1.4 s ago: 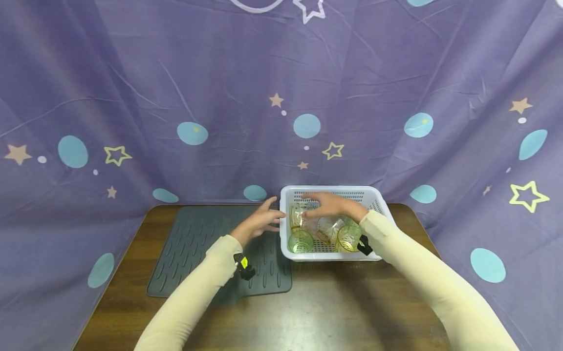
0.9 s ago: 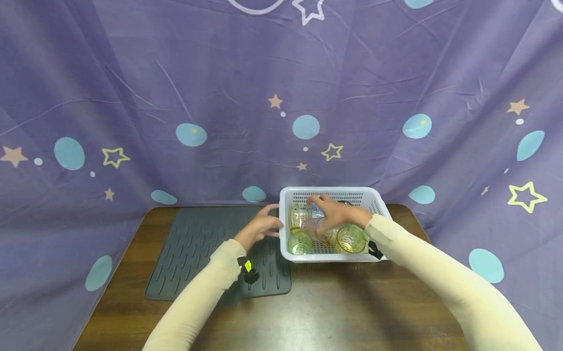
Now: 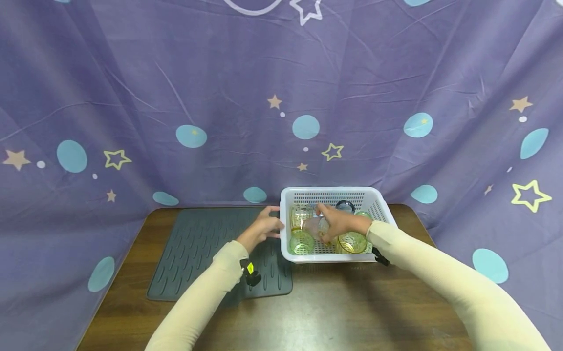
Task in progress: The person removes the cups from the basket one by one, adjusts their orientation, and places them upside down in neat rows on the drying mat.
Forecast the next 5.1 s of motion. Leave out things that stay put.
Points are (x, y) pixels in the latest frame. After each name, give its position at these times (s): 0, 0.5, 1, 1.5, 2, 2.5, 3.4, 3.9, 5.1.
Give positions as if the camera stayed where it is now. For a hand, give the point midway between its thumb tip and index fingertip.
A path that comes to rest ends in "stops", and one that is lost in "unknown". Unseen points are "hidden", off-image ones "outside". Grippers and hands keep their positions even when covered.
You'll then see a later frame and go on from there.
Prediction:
pink glass cup: (315, 227) (317, 222) (313, 218) (310, 191) (308, 162) (315, 152) (306, 173) (301, 182) (293, 195)
left hand: (276, 217) (276, 217) (276, 218) (275, 217) (275, 218) (275, 218) (266, 190) (267, 175) (276, 188)
right hand: (314, 229) (315, 223) (304, 223) (303, 198) (306, 170) (322, 152) (309, 169) (305, 176) (295, 187)

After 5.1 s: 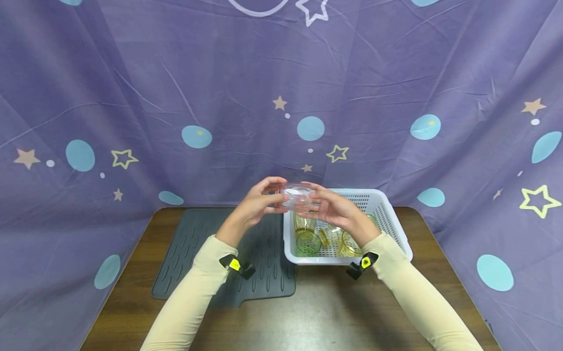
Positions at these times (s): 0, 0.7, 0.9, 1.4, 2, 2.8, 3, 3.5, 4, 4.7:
pink glass cup: (296, 197) (262, 195) (252, 197) (229, 206) (208, 220) (204, 227) stops
left hand: (280, 189) (249, 187) (239, 188) (219, 199) (203, 213) (200, 219) stops
right hand: (299, 189) (318, 183) (321, 186) (330, 190) (338, 198) (338, 209) (338, 212) (337, 214) (337, 218) (339, 219)

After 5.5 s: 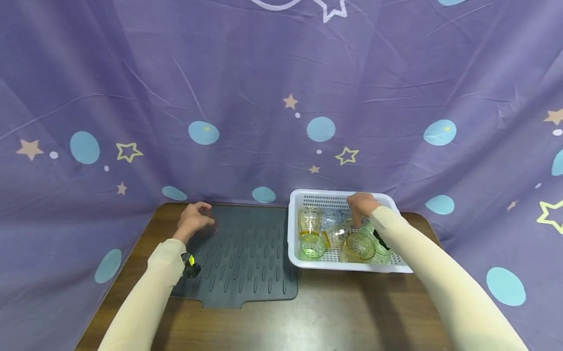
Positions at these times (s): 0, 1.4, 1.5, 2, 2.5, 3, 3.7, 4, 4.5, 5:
dark gray glass cup: (355, 214) (360, 198) (362, 196) (358, 188) (354, 177) (339, 175) (323, 175) (321, 175) (316, 174) (301, 169)
left hand: (205, 215) (210, 201) (212, 199) (224, 190) (246, 180) (277, 174) (308, 181) (307, 179) (302, 177) (288, 170)
right hand: (353, 218) (356, 196) (357, 193) (356, 187) (349, 173) (333, 171) (320, 170) (317, 170) (310, 174) (314, 176)

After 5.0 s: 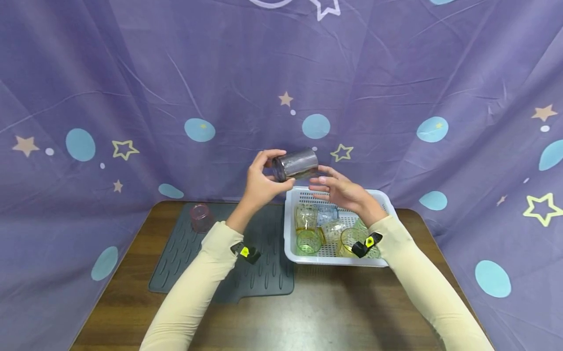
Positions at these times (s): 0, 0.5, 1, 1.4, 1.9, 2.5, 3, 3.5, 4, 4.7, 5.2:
dark gray glass cup: (296, 166) (278, 170) (263, 179) (253, 187) (243, 197) (232, 207) (229, 213) stops
left hand: (283, 167) (266, 169) (252, 175) (246, 182) (238, 189) (231, 202) (227, 207) (226, 211) stops
right hand: (309, 172) (314, 192) (320, 212) (329, 226) (336, 233) (338, 241) (339, 243) (339, 243) (339, 243) (339, 242) (342, 231)

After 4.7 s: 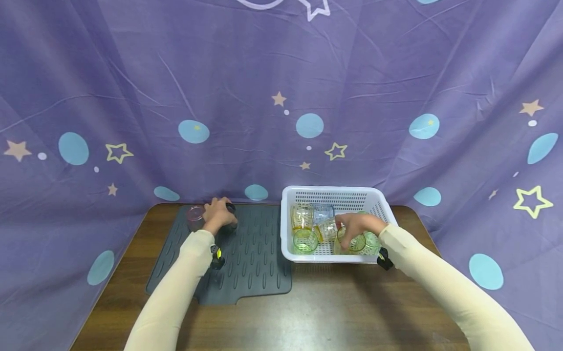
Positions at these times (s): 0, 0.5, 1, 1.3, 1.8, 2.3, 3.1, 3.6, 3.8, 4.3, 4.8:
large yellow glass cup: (350, 240) (349, 235) (334, 207) (330, 190) (330, 176) (321, 173) (306, 178) (301, 180) (297, 180) (281, 179) (269, 180)
left hand: (226, 214) (226, 214) (225, 212) (225, 212) (229, 201) (258, 175) (283, 170) (279, 171) (277, 171) (264, 170) (256, 172)
right hand: (335, 240) (338, 229) (336, 199) (336, 183) (337, 170) (326, 167) (310, 171) (305, 174) (305, 177) (311, 195) (314, 208)

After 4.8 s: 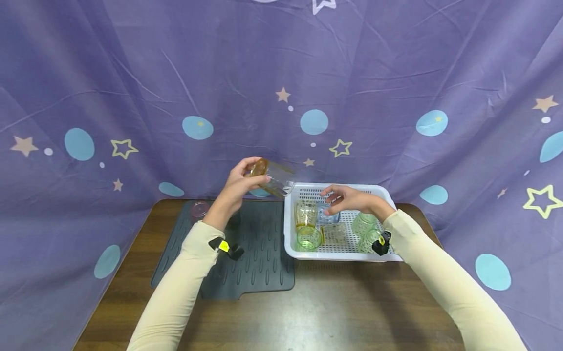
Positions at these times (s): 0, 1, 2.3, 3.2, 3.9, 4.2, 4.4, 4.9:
large yellow glass cup: (273, 177) (263, 187) (257, 206) (258, 214) stops
left hand: (259, 169) (254, 179) (256, 198) (257, 206) stops
right hand: (317, 206) (324, 219) (328, 230) (332, 236) (331, 234) (331, 232) (333, 230) (334, 222)

